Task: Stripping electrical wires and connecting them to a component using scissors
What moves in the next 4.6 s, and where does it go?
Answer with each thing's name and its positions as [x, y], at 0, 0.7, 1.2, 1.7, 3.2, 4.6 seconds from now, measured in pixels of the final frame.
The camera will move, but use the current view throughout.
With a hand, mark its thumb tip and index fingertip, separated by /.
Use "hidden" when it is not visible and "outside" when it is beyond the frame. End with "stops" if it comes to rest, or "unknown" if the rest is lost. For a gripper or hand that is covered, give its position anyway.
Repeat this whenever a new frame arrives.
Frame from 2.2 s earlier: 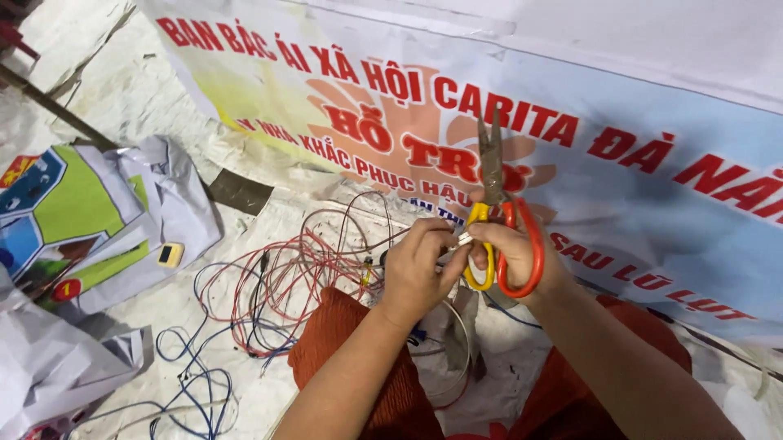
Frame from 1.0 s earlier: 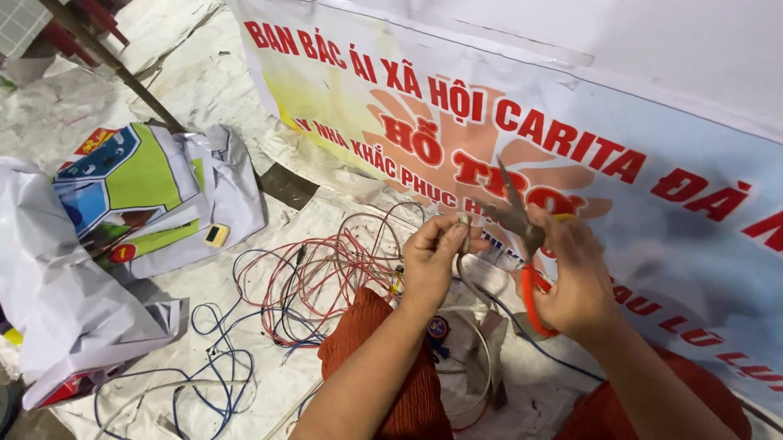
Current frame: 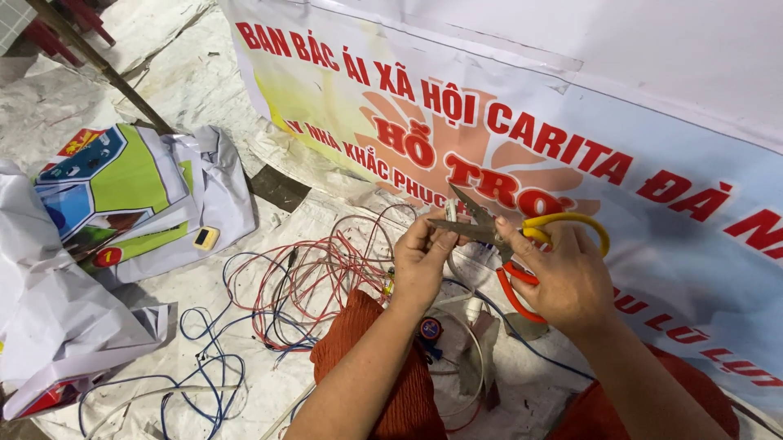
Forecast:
white electrical cable: [450, 235] [453, 225] [454, 227] [438, 226] [434, 235] [438, 235]
left hand: [453, 234]/[450, 214] [458, 244]/[453, 216] [456, 246]/[460, 223] [458, 235]/[440, 204] [445, 233]/[446, 241] [466, 235]/[457, 236]
right hand: [514, 268]/[500, 223] [511, 272]/[500, 227] [507, 269]/[498, 231] [512, 273]/[503, 228] [502, 265]/[495, 226] [498, 271]/[493, 223]

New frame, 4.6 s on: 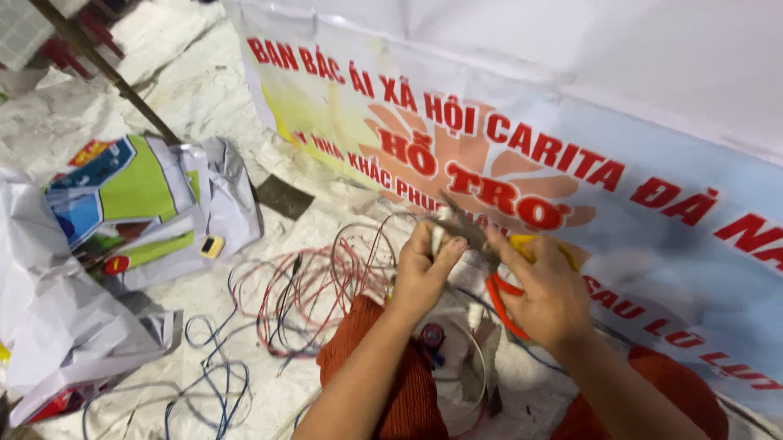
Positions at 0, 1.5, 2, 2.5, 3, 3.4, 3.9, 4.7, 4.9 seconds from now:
scissors with red and yellow handles: [497, 255] [498, 267] [496, 266] [506, 264] [501, 268] [497, 268] [509, 265] [507, 266] [514, 263]
left hand: [465, 242]/[456, 244] [423, 245]/[433, 253] [432, 249]/[445, 265] [433, 248]/[444, 246] [427, 247]/[439, 243] [423, 244]/[433, 242] [438, 249]/[447, 243] [445, 250]/[444, 246] [446, 251]/[449, 245]
right hand: [497, 279]/[491, 230] [498, 288]/[488, 240] [492, 280]/[486, 236] [499, 293]/[498, 235] [503, 282]/[491, 241] [503, 288]/[489, 241] [509, 278]/[500, 239] [512, 287]/[502, 238] [499, 287]/[508, 236]

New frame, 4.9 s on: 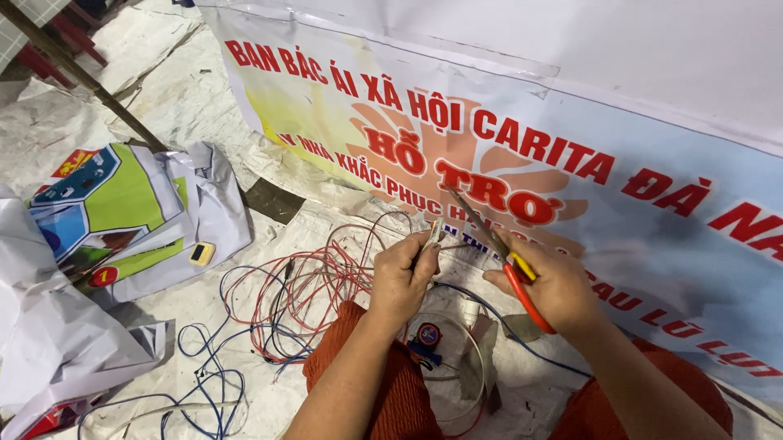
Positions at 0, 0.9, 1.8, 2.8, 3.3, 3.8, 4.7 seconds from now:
scissors with red and yellow handles: [504, 257] [512, 248] [505, 244] [518, 234] [513, 247] [520, 247] [511, 256]
white electrical cable: [432, 238] [480, 265] [475, 262] [477, 257] [471, 256] [476, 261] [472, 264]
left hand: [435, 247]/[438, 241] [474, 274]/[482, 285] [473, 268]/[483, 271] [465, 256]/[482, 248] [470, 256]/[479, 256] [474, 261]/[479, 266] [476, 270]/[472, 258]
right hand: [490, 281]/[498, 230] [495, 259]/[507, 216] [491, 254]/[500, 220] [487, 265]/[499, 213] [483, 264]/[492, 228] [490, 267]/[503, 221] [491, 267]/[502, 222]

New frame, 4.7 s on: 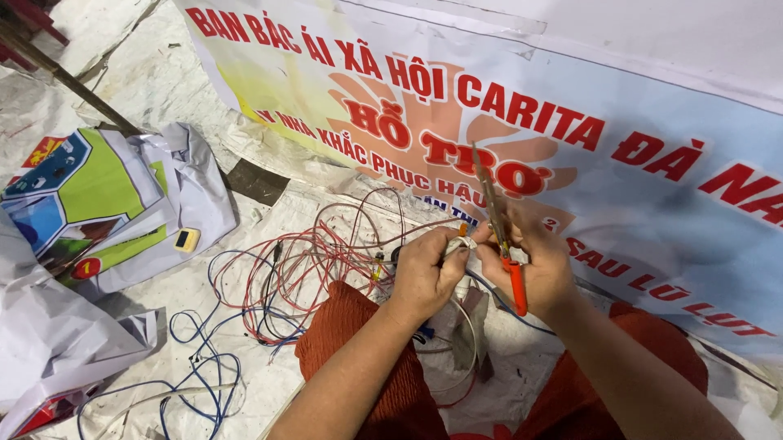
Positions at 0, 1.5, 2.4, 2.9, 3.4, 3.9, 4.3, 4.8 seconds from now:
scissors with red and yellow handles: [502, 235] [496, 223] [513, 230] [494, 276] [515, 296] [479, 308] [484, 302] [466, 285]
white electrical cable: [462, 244] [463, 252] [438, 244] [410, 229] [408, 238] [400, 229] [397, 230] [398, 217]
left hand: [467, 250]/[462, 238] [471, 264]/[466, 250] [431, 245]/[456, 251] [411, 234]/[414, 247] [414, 246]/[423, 216] [400, 238]/[417, 226] [395, 235]/[412, 222] [398, 221]/[411, 204]
right hand: [482, 247]/[492, 199] [486, 253]/[488, 191] [492, 265]/[498, 202] [515, 303]/[473, 287] [527, 299]/[472, 302] [493, 329]/[455, 309] [495, 293]/[513, 354] [465, 317]/[442, 275]

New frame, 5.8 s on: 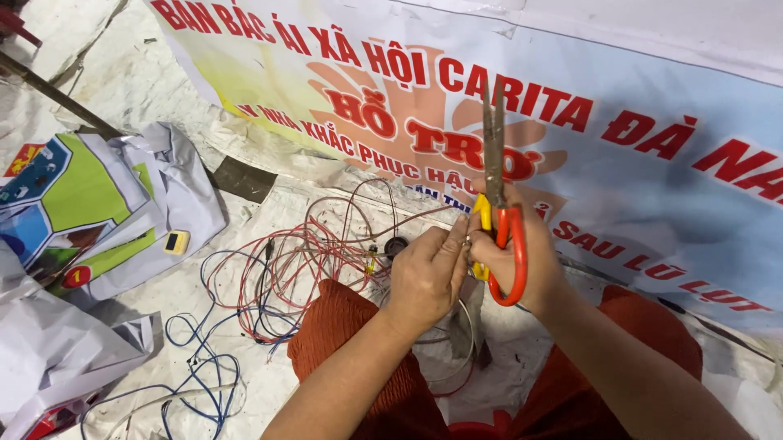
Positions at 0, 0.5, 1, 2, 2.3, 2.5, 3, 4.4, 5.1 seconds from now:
scissors with red and yellow handles: [495, 198] [483, 209] [486, 205] [495, 198] [515, 186] [545, 168] [490, 205] [508, 182] [501, 197]
white electrical cable: [466, 244] [458, 256] [459, 255] [473, 256] [481, 261] [475, 241] [470, 266] [475, 255] [467, 247]
left hand: [466, 245]/[468, 213] [448, 237]/[447, 265] [460, 243]/[459, 265] [476, 258]/[477, 259] [479, 270]/[478, 268] [499, 301]/[498, 295] [466, 265]/[466, 269] [469, 264]/[474, 267] [466, 254]/[465, 250]
right hand: [474, 235]/[476, 182] [469, 245]/[477, 177] [465, 239]/[492, 160] [476, 238]/[492, 163] [483, 231]/[481, 232] [519, 211]/[519, 147] [470, 240]/[481, 182] [482, 225]/[484, 167] [471, 226]/[494, 176]

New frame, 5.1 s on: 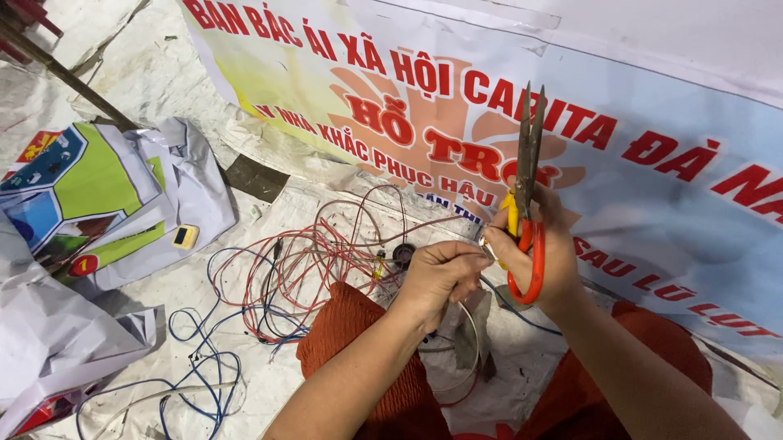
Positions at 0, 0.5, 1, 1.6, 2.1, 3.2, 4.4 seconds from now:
scissors with red and yellow handles: [524, 205] [513, 210] [534, 215] [514, 256] [506, 259] [500, 267] [494, 272]
white electrical cable: [486, 253] [472, 247] [476, 244] [424, 249] [442, 254] [435, 264] [432, 265]
left hand: [484, 261]/[483, 257] [468, 257]/[481, 226] [478, 253]/[475, 234] [444, 265]/[446, 254] [435, 262]/[447, 249] [430, 271]/[443, 256] [422, 268]/[435, 247]
right hand: [491, 233]/[518, 184] [489, 250]/[490, 190] [506, 254]/[523, 192] [511, 295]/[508, 239] [504, 300]/[500, 243] [499, 303]/[495, 250] [491, 292]/[487, 245]

